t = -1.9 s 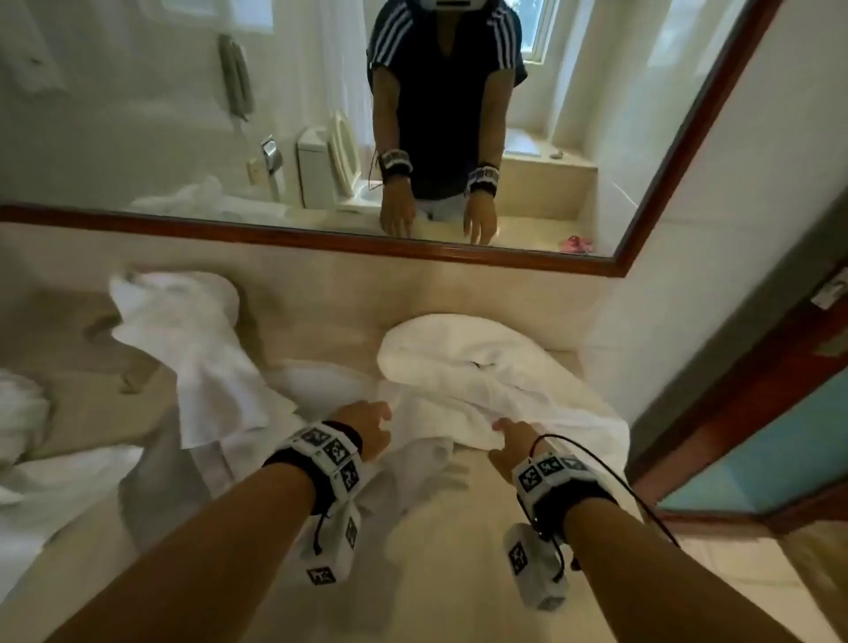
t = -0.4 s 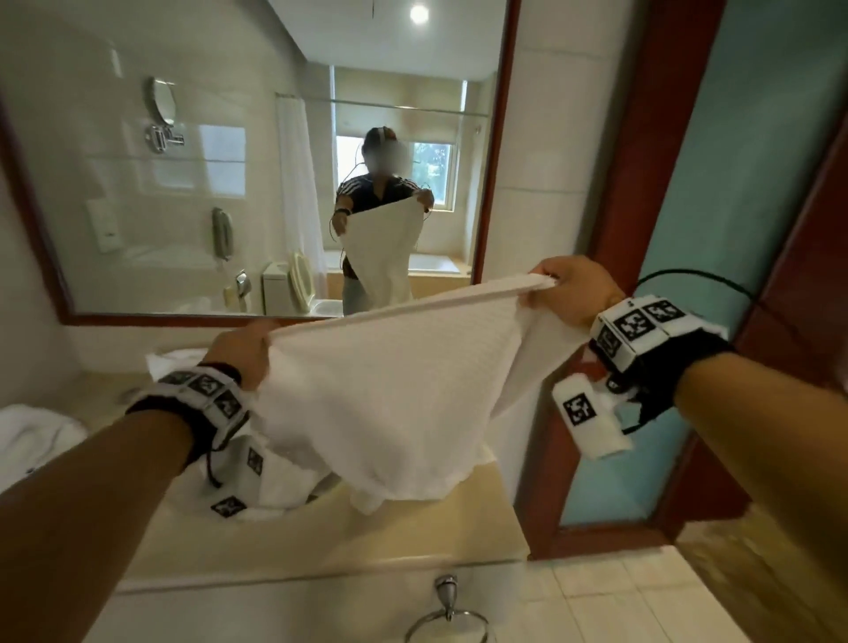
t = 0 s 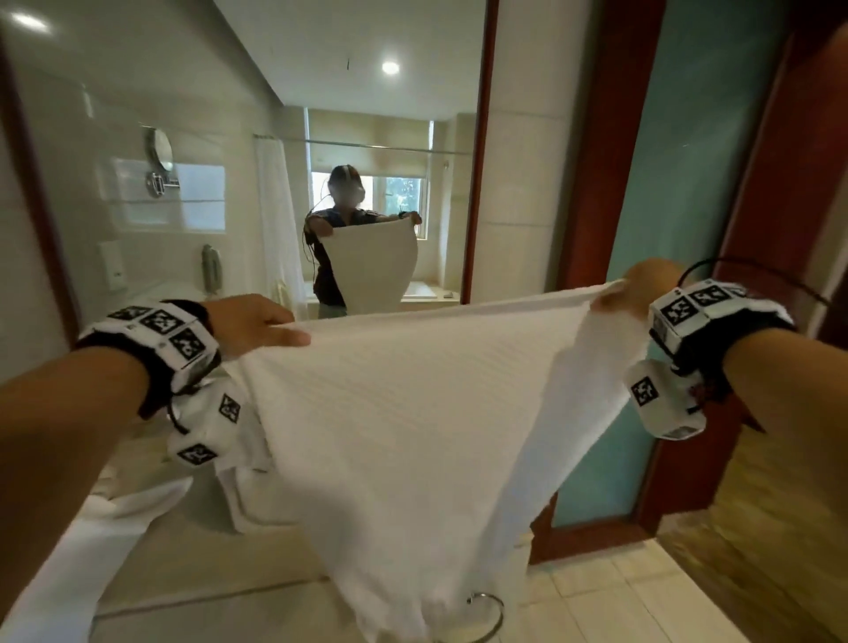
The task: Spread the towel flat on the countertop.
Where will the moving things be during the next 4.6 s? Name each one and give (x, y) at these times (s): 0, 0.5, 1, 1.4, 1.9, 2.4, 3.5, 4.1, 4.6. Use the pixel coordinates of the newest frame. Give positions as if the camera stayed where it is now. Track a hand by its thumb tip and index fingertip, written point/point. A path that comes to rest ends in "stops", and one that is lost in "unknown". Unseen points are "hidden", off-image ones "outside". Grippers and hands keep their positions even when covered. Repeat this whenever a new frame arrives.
white textured towel: (424, 444) (377, 494) (422, 480) (438, 456) (429, 481) (402, 483) (398, 511) (398, 511) (416, 473)
left hand: (321, 336)/(284, 351) (236, 289)/(217, 313) (295, 342)/(294, 347) (338, 328)/(334, 329) (336, 387)/(333, 380) (319, 403)/(318, 405) (329, 432)/(314, 427) (346, 422)/(341, 417) (412, 414)/(410, 416)
right hand: (586, 301)/(620, 314) (587, 315)/(591, 346) (604, 356)/(609, 361) (574, 342)/(577, 338) (523, 378)/(518, 380) (469, 398)/(472, 401) (494, 431)/(497, 430) (464, 440)/(473, 433) (462, 425)/(480, 422)

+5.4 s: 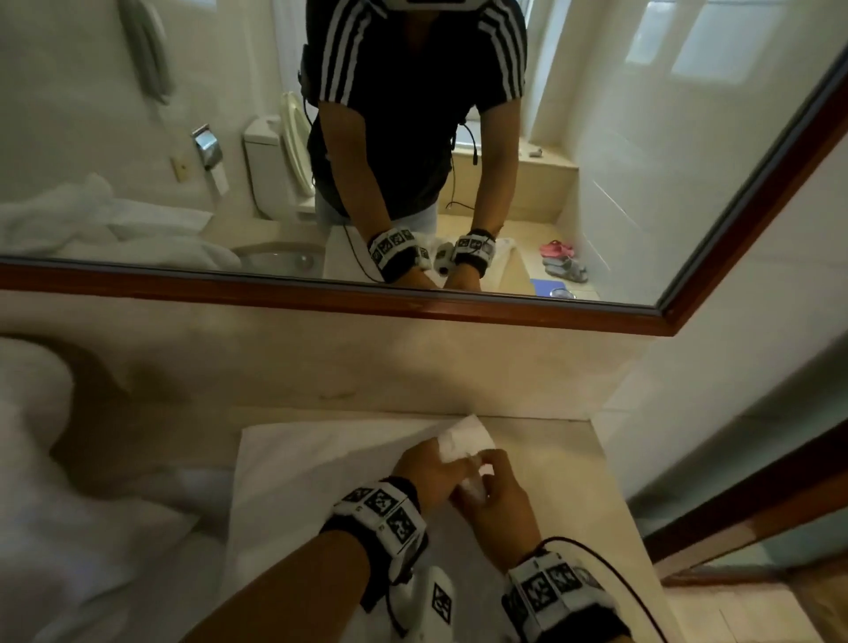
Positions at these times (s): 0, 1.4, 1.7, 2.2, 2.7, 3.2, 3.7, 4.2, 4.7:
white textured towel: (351, 517) (299, 547) (313, 539) (333, 541) (329, 593) hidden hidden hidden hidden
left hand: (473, 454)/(454, 449) (238, 435)/(233, 443) (235, 428)/(225, 435) (222, 443)/(216, 443) (161, 462)/(171, 431) unknown
right hand: (447, 482)/(464, 462) (262, 426)/(260, 421) (243, 450)/(227, 435) (360, 437)/(360, 409) (410, 509)/(441, 518) unknown

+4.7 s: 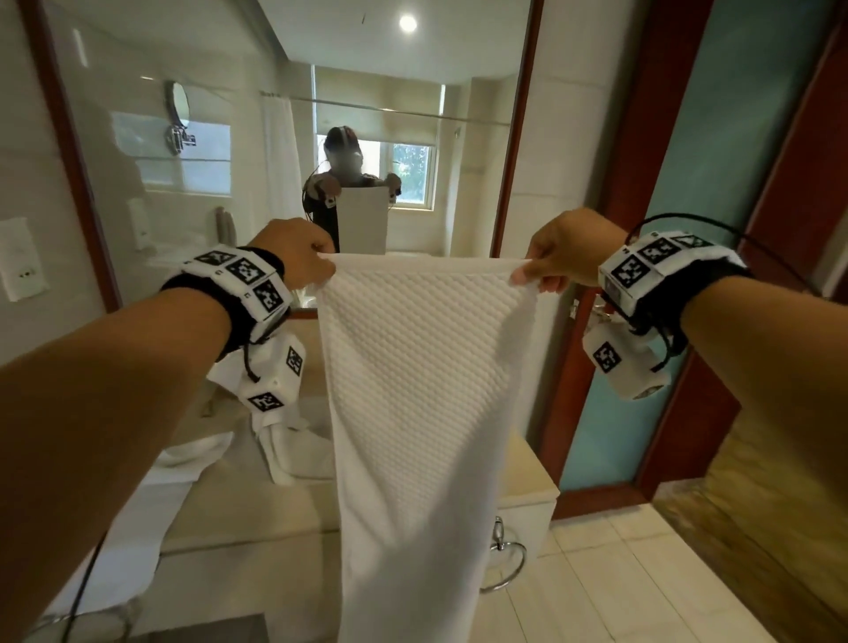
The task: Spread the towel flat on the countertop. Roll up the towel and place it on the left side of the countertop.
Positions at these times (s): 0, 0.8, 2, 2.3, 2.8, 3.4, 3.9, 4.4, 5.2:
white textured towel: (421, 451) (447, 402) (440, 441) (439, 433) (439, 426) stops
left hand: (329, 263)/(332, 264) (397, 341)/(401, 335) (407, 382)/(400, 367) (407, 379)/(398, 369) (399, 373)/(402, 371) (408, 378)/(404, 378) (410, 375)/(410, 372) (416, 376)/(412, 377) (418, 380)/(418, 375)
right hand: (507, 277)/(528, 279) (484, 329)/(489, 332) (463, 389)/(467, 375) (469, 386)/(474, 379) (468, 380)/(466, 378) (466, 383)/(468, 380) (469, 380)/(466, 376) (467, 386)/(461, 379) (465, 390)/(459, 381)

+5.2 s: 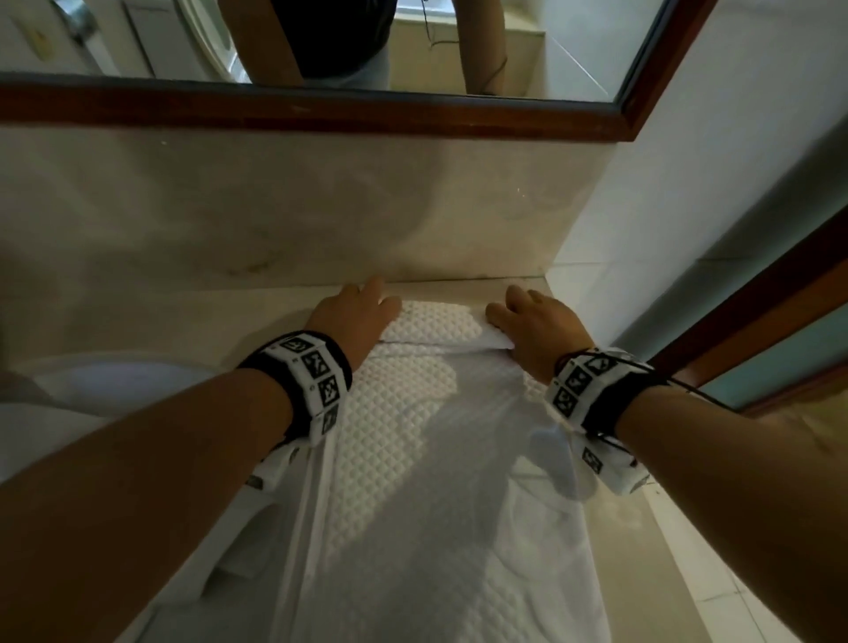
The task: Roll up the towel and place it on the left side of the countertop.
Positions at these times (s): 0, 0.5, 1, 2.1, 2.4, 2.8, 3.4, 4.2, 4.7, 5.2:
white textured towel: (444, 464) (447, 463) (446, 470) (455, 466) (456, 458) (451, 446) (445, 458) (450, 401) (450, 431) (458, 404)
left hand: (388, 328)/(391, 303) (392, 352)/(391, 300) (400, 354)/(408, 291) (416, 381)/(410, 325) (414, 357)/(412, 321) (420, 378)/(419, 326) (432, 383)/(412, 353) (431, 352)/(434, 295) (419, 365)/(420, 326) (409, 397)/(419, 310)
right hand: (513, 356)/(498, 328) (514, 368)/(505, 324) (492, 366)/(490, 309) (517, 379)/(516, 318) (540, 385)/(529, 356) (515, 399)/(509, 341) (516, 388)/(498, 336) (506, 373)/(498, 303) (512, 398)/(510, 345) (499, 394)/(494, 326)

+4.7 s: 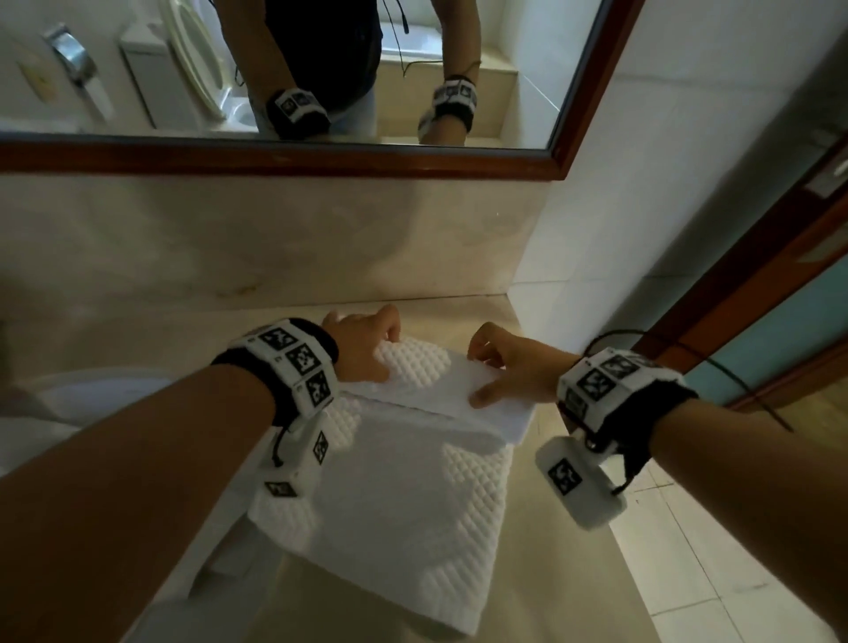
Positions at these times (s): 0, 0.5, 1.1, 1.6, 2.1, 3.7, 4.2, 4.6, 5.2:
white textured towel: (417, 431) (427, 408) (435, 429) (434, 389) (445, 437) outside outside outside outside
left hand: (390, 373)/(391, 339) (382, 402)/(393, 326) (396, 398)/(406, 353) (405, 422)/(410, 334) (394, 471)/(389, 391) unknown
right hand: (470, 399)/(470, 354) (463, 398)/(458, 338) (485, 443)/(481, 382) (486, 427)/(480, 357) (485, 431)/(479, 391) unknown

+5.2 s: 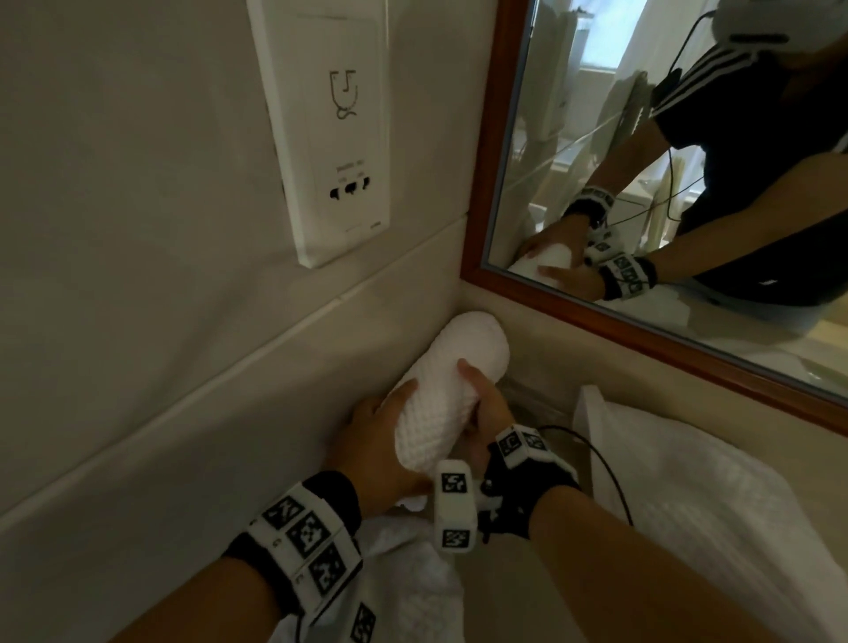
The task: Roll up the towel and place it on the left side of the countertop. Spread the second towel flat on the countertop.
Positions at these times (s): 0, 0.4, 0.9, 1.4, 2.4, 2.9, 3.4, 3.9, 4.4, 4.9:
white textured towel: (444, 398) (441, 397) (444, 436) stops
white textured towel: (404, 583) (404, 583) outside outside hidden hidden hidden hidden hidden hidden
left hand: (449, 478)/(414, 373) (440, 489)/(419, 387) outside/(329, 505) outside unknown
right hand: (447, 353)/(457, 378) (479, 341)/(496, 362) (381, 620)/(429, 542) outside unknown

